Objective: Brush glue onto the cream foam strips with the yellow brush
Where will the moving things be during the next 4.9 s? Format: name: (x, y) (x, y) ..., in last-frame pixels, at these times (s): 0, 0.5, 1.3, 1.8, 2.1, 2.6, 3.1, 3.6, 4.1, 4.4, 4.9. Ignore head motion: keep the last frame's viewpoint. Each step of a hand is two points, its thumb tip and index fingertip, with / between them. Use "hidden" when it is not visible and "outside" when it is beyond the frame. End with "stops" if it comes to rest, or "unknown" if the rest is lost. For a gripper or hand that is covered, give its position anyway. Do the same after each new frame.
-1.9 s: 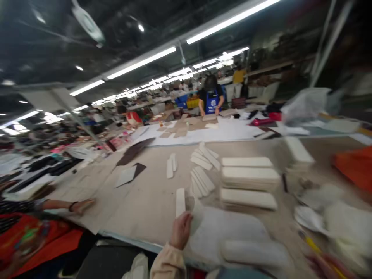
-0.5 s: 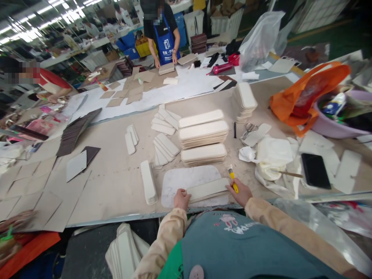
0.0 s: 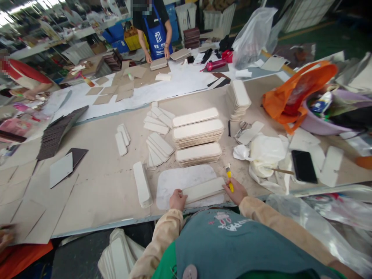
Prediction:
yellow glue brush: (230, 181) (233, 179) (231, 174) (226, 165) (225, 164) (226, 164) (247, 161) (263, 157) (278, 152) (283, 153) (283, 152)
cream foam strip: (203, 190) (203, 190) (204, 180) (208, 173) (208, 174) (202, 170) (195, 167) (209, 169) (221, 173) (223, 174) (227, 173)
beige rounded backing panel: (203, 196) (203, 196) (204, 185) (207, 179) (207, 181) (203, 177) (196, 174) (213, 176) (228, 180) (231, 181) (235, 180)
left hand: (185, 196)/(182, 192) (185, 195)/(182, 192) (196, 177)/(192, 175) unknown
right hand: (225, 185)/(227, 185) (227, 185)/(229, 183) (223, 188)/(231, 183) (218, 174)/(228, 172) (218, 173)/(227, 171) (218, 180)/(228, 171) (236, 176)/(246, 166) (251, 164)/(262, 162) (269, 157)/(277, 156) (273, 158)/(280, 157) (272, 159)/(282, 156)

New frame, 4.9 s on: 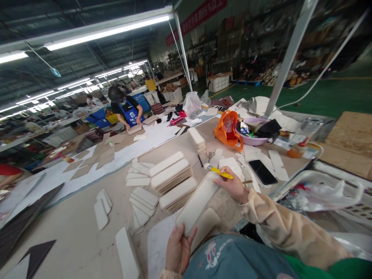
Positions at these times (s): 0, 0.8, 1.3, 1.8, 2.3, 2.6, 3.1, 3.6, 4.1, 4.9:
yellow glue brush: (220, 172) (222, 170) (226, 172) (208, 176) (196, 173) (196, 173) (214, 182) (215, 206) (195, 232) (193, 237)
cream foam strip: (198, 203) (202, 200) (206, 197) (190, 198) (179, 192) stops
beige rounded backing panel: (201, 206) (205, 202) (208, 202) (190, 201) (177, 194) (177, 195) hidden hidden hidden hidden
left hand: (184, 224)/(181, 217) (191, 220)/(189, 214) (190, 218)/(189, 215) (171, 209)/(167, 211) (161, 201)/(158, 200) (161, 201)/(159, 201) (168, 234)/(165, 232) (182, 264)/(183, 254) (181, 272)/(184, 256) (181, 276)/(185, 257)
right hand: (214, 179)/(223, 175) (218, 173)/(225, 171) (221, 176)/(228, 174) (203, 180)/(209, 178) (189, 176)/(196, 175) (189, 176)/(196, 175) (211, 185)/(214, 185) (214, 208)/(214, 210) (194, 233)/(196, 237) (192, 236)/(194, 240)

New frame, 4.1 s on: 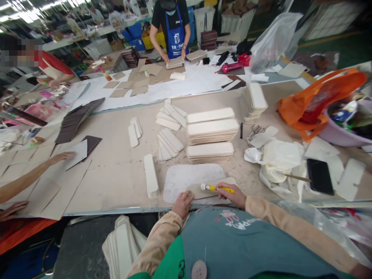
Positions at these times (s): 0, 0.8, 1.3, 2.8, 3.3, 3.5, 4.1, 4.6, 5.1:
yellow glue brush: (218, 188) (211, 190) (241, 187) (242, 194) (216, 196) (209, 194) (205, 192) (241, 190) (226, 198)
right hand: (218, 189)/(216, 192) (211, 189)/(211, 192) (240, 186)/(238, 189) (239, 196)/(237, 194) (215, 197)/(213, 199) (209, 195)/(207, 197) (204, 193)/(203, 195) (237, 190)/(235, 191) (226, 198)/(223, 198)

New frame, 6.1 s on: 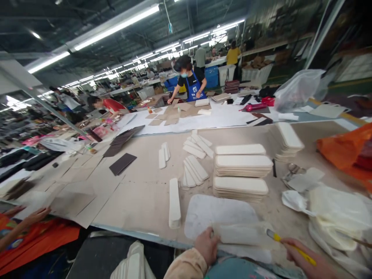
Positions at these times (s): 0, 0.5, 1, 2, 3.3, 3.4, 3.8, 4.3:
yellow glue brush: (289, 245) (301, 249) (303, 246) (308, 241) (291, 231) (288, 228) (282, 224) (281, 224)
cream foam strip: (174, 200) (174, 200) (174, 194) (175, 188) (252, 239) (250, 235) (247, 231) (243, 231)
right hand: (284, 245)/(278, 243) (299, 253)/(293, 246) unknown

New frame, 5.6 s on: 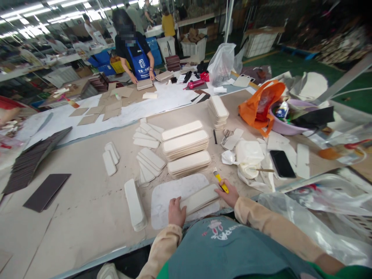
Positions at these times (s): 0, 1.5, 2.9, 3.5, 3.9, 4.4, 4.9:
yellow glue brush: (221, 183) (240, 156) (258, 151) (260, 153) (259, 150) (250, 150) (243, 169)
cream foam strip: (199, 199) (220, 185) (230, 182) (231, 181) (229, 184) (224, 179) (220, 179)
beige rounded backing panel: (201, 203) (242, 192) (248, 192) (251, 188) (264, 195) (263, 195) (252, 196)
left hand: (184, 206)/(181, 197) (217, 186)/(214, 188) (219, 202)/(220, 197) (217, 200)/(216, 196) (217, 202)/(216, 195) (220, 184)/(220, 186) (218, 185)/(219, 182)
right hand: (217, 189)/(221, 187) (230, 163)/(241, 161) (246, 155)/(256, 155) (249, 156)/(258, 155) (249, 155)/(259, 154) (237, 158)/(248, 154) (227, 173)/(240, 168)

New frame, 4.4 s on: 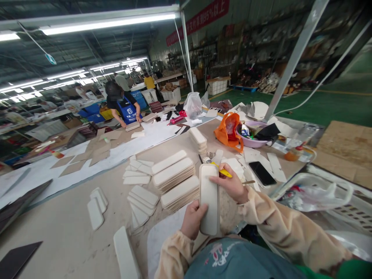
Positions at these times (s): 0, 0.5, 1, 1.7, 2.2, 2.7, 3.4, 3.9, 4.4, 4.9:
yellow glue brush: (220, 169) (221, 186) (220, 170) (228, 165) (235, 170) (233, 173) (230, 177) (228, 178) (226, 180) (223, 178)
cream foam strip: (209, 199) (207, 200) (210, 207) (222, 202) (213, 197) (205, 198) (204, 198) (203, 197) (201, 199) (199, 197)
beige rounded backing panel: (212, 199) (209, 200) (213, 206) (224, 201) (214, 200) (207, 201) (206, 201) (205, 201) (203, 203) (200, 201)
left hand: (208, 205)/(210, 207) (206, 206)/(208, 204) (209, 209)/(212, 210) (222, 227)/(216, 224) (196, 213)/(194, 213) (186, 212)/(184, 213) (184, 212)/(181, 215) (185, 216)/(186, 212) (184, 218)/(182, 214) (182, 217)/(180, 212)
right hand: (212, 178)/(221, 172) (209, 193)/(219, 185) (211, 178)/(221, 173) (220, 170)/(231, 168) (227, 176)/(237, 173) unknown

